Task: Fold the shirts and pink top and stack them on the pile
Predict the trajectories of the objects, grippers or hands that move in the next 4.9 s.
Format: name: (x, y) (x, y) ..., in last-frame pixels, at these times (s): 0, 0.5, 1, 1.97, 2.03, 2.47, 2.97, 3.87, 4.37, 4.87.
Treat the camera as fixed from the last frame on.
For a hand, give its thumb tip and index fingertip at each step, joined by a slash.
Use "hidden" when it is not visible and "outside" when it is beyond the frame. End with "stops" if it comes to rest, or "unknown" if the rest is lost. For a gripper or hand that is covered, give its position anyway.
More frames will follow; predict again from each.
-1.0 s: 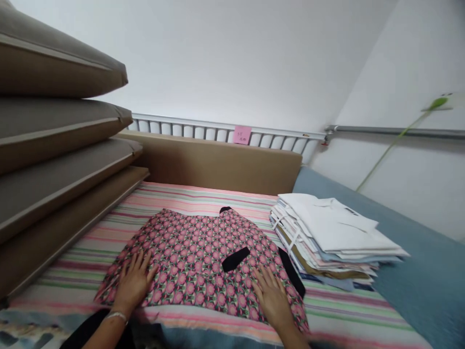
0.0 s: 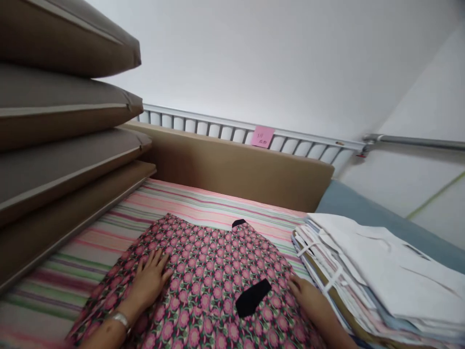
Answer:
pink floral top with black trim: (207, 286) (199, 271) (205, 269) (214, 323) (213, 323) (211, 321) (210, 321) (211, 298) stops
left hand: (170, 271)/(169, 255) (172, 231)/(174, 220) (172, 214)/(174, 216) (129, 265)/(139, 261) (128, 266)/(138, 262) (127, 267)/(138, 261) (127, 270)/(139, 262) (165, 252)/(160, 238) (162, 246)/(159, 232) (171, 257)/(171, 243)
right hand: (288, 280)/(284, 280) (244, 229)/(246, 220) (249, 222)/(252, 225) (295, 321)/(281, 311) (294, 322)/(280, 314) (292, 332)/(276, 322) (290, 319)/(283, 321) (275, 296)/(265, 286) stops

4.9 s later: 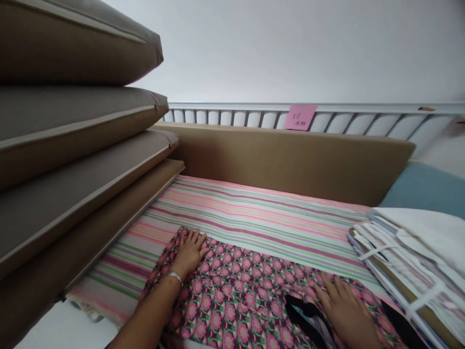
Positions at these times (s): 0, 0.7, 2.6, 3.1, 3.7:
pink floral top with black trim: (258, 296) (255, 297) hidden hidden (320, 328)
left hand: (209, 250)/(207, 236) (167, 248)/(161, 240) unknown
right hand: (331, 301)/(315, 287) (307, 291)/(307, 272) outside outside (421, 346)/(361, 320)

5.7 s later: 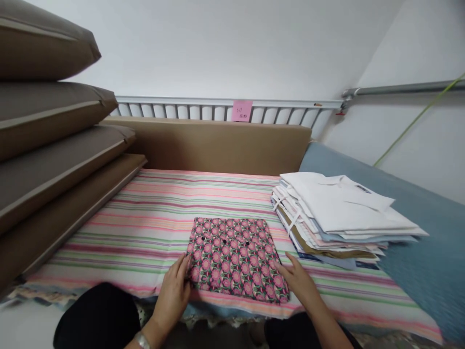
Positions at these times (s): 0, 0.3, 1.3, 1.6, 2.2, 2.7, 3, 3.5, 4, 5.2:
left hand: (182, 281)/(191, 256) (179, 282)/(187, 257) (179, 286)/(194, 258) (213, 247)/(216, 233) (214, 247)/(213, 232) (194, 244)/(193, 231) (178, 290)/(178, 288) (190, 285)/(192, 281) (187, 282)/(196, 276) (211, 251)/(211, 236)
right hand: (276, 260)/(284, 252) (276, 280)/(283, 266) (288, 276)/(287, 265) (238, 266)/(240, 251) (231, 240)/(232, 228) (249, 235)/(251, 225) (208, 289)/(198, 274) (203, 278)/(200, 282) (204, 279)/(201, 277) (226, 273)/(220, 259)

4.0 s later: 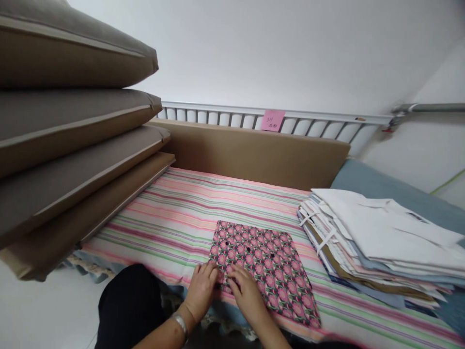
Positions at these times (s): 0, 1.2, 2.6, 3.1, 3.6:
pink floral top with black trim: (260, 268) (262, 264) hidden hidden (243, 264)
left hand: (212, 278)/(220, 274) (234, 253)/(235, 239) (191, 269)/(193, 252) (192, 269)/(192, 252) (174, 243)/(181, 247)
right hand: (230, 279)/(226, 276) (252, 278)/(246, 263) unknown

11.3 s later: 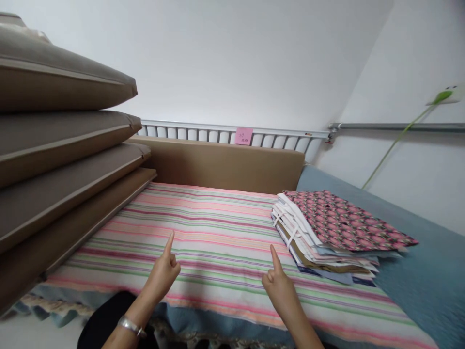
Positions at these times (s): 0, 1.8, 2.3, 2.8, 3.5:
right hand: (266, 274)/(272, 246) (349, 161)/(352, 158) (359, 179)/(359, 180) (368, 188)/(361, 187) (358, 193)/(358, 193)

